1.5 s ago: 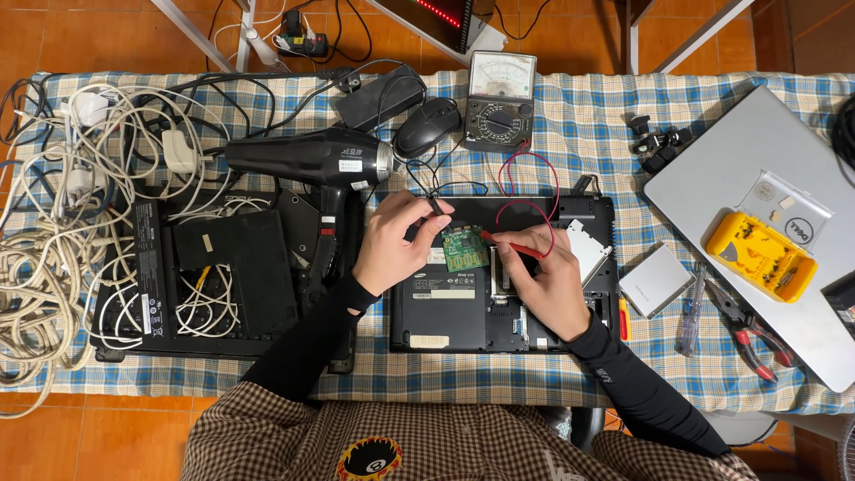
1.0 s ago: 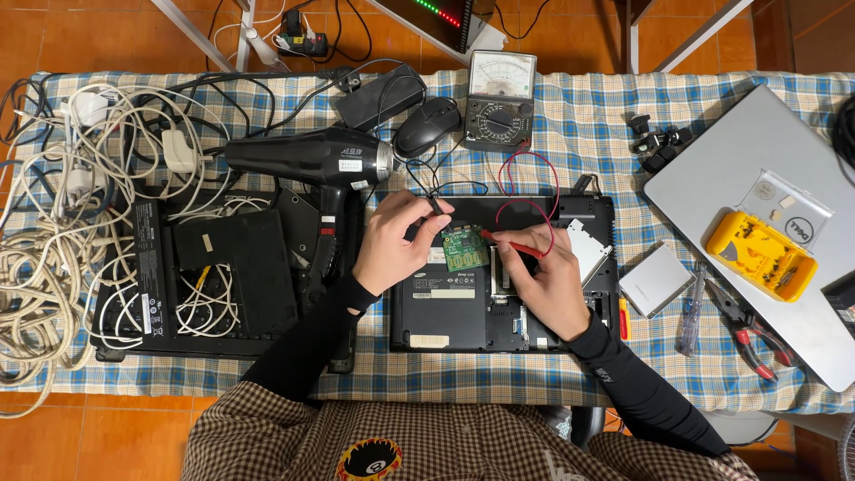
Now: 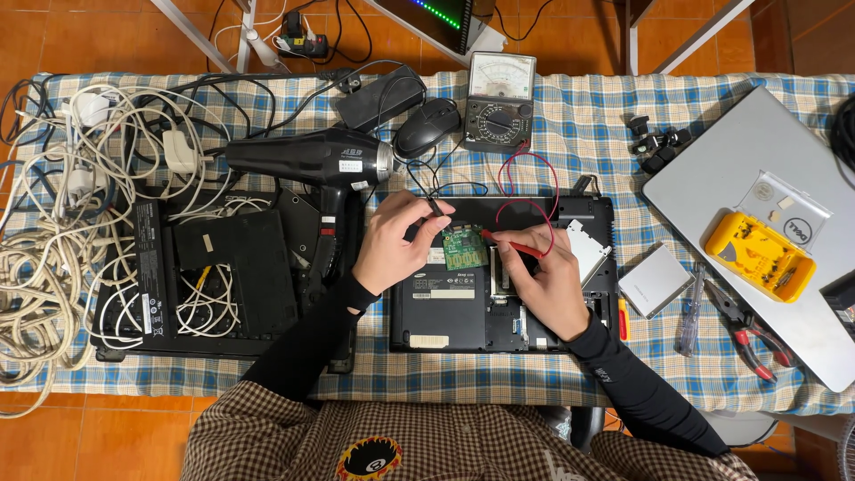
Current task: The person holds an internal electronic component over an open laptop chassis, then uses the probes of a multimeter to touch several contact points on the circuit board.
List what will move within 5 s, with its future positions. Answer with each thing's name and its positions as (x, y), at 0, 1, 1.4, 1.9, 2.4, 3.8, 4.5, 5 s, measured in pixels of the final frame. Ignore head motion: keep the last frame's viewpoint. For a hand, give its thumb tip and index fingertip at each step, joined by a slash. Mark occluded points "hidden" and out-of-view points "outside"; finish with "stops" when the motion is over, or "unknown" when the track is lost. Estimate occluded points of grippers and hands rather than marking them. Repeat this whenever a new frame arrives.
red multimeter probe: (517, 247) (518, 247) (517, 247) (517, 248) (518, 249) (529, 233) (507, 223) (510, 229)
black multimeter probe: (434, 207) (434, 208) (434, 208) (432, 206) (435, 211) (408, 196) (418, 194) (427, 210)
left hand: (446, 219)/(448, 209) (446, 218)/(447, 210) (446, 219)/(448, 210) (445, 218)/(445, 207) (446, 221)/(448, 212) (423, 205)/(423, 197) (431, 201)/(429, 189) (445, 220)/(440, 205)
right hand: (503, 248)/(499, 237) (502, 249)/(499, 238) (502, 249)/(499, 238) (503, 249)/(499, 238) (503, 251)/(499, 239) (524, 234)/(519, 226) (500, 223)/(495, 214) (500, 233)/(497, 226)

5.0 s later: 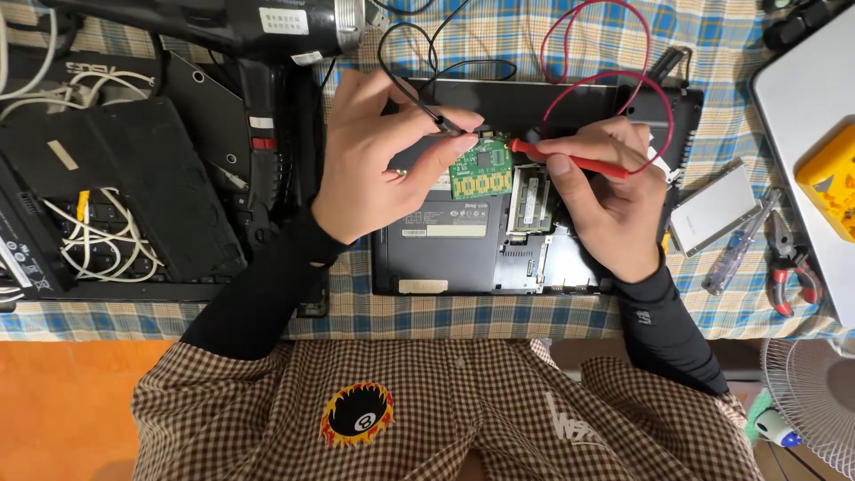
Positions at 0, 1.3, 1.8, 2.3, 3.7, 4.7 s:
left hand: (472, 143)/(469, 117) (470, 147)/(470, 126) (467, 147)/(470, 129) (458, 135)/(460, 119) (459, 134)/(463, 120) (466, 152)/(470, 140)

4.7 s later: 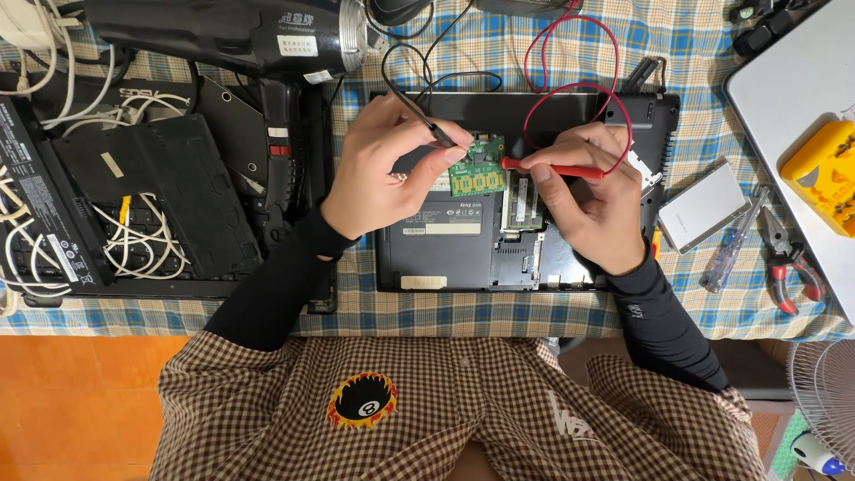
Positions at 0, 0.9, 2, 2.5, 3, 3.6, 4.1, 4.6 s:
small green circuit board: (477, 167) (477, 167) (513, 158) (647, 252) (724, 237) (704, 227) (726, 222) (687, 213)
red multimeter probe: (552, 168) (798, 48) (687, 55) stops
black multimeter probe: (438, 134) (524, 65) (545, 69) hidden hidden hidden hidden hidden
left hand: (461, 151)/(463, 139) (491, 89)/(518, 36) (501, 184)/(511, 86) (511, 163)/(637, 59) (601, 183)/(698, 73) (572, 174)/(579, 60) (621, 190)/(603, 93) (604, 195)/(685, 74)
right hand: (534, 169)/(531, 160) (780, 94)/(790, 52) (720, 197)/(728, 166) (616, 313)/(822, 257) (682, 271)/outside (732, 296)/outside (756, 257)/outside (757, 194)/(811, 153)

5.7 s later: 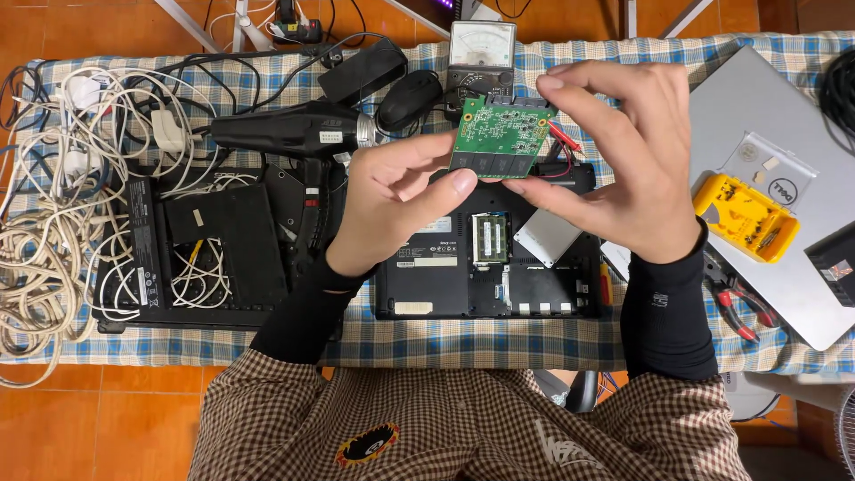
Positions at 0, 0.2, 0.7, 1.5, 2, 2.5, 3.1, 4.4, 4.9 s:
small green circuit board: (501, 138) (502, 138) (503, 141) (503, 141) (483, 138) (493, 163) (491, 163) (509, 142) (511, 143)
left hand: (463, 182)/(480, 132) (470, 191)/(479, 127) (470, 191)/(478, 133) (471, 185)/(475, 138) (491, 166)/(490, 124) (504, 188)/(518, 148) (503, 186)/(516, 148) (496, 190)/(513, 157) (486, 183)/(505, 156)
right hand: (515, 178)/(553, 88) (513, 180)/(554, 89) (521, 181)/(561, 104) (520, 180)/(559, 100) (532, 147)/(542, 135) (543, 154)/(550, 158) (542, 154)/(547, 153) (567, 132)/(565, 128) (568, 135)/(570, 128)

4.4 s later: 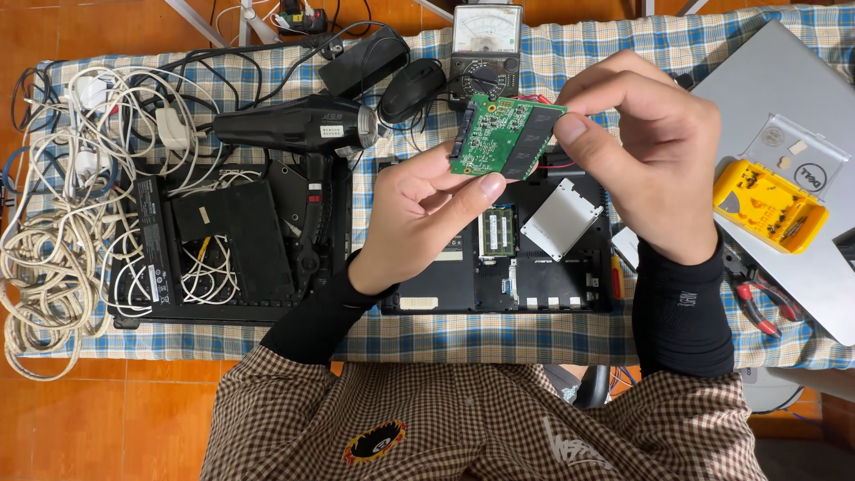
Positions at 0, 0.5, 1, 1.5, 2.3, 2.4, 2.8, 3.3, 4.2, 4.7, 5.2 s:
small green circuit board: (505, 136) (507, 138) (500, 128) (495, 138) (490, 162) (490, 162) (486, 168) (486, 168) (501, 154) (511, 136) (519, 137)
left hand: (492, 186)/(510, 151) (482, 179)/(501, 151) (480, 171)/(502, 140) (487, 179)/(501, 143) (485, 179)/(493, 165) (484, 180)/(496, 162) (481, 174)/(493, 161) (483, 174)/(493, 162) (481, 176)/(494, 144) (475, 170)/(485, 143) (495, 197)/(482, 121)
right hand: (564, 124)/(562, 120) (566, 127)/(567, 121) (560, 120)/(561, 119) (549, 127)/(552, 124) (540, 159)/(547, 144) (541, 159)/(549, 146) (535, 165)/(537, 149) (531, 168)/(530, 150) (551, 147)/(550, 136) (566, 134)/(569, 125) (575, 127)/(577, 124)

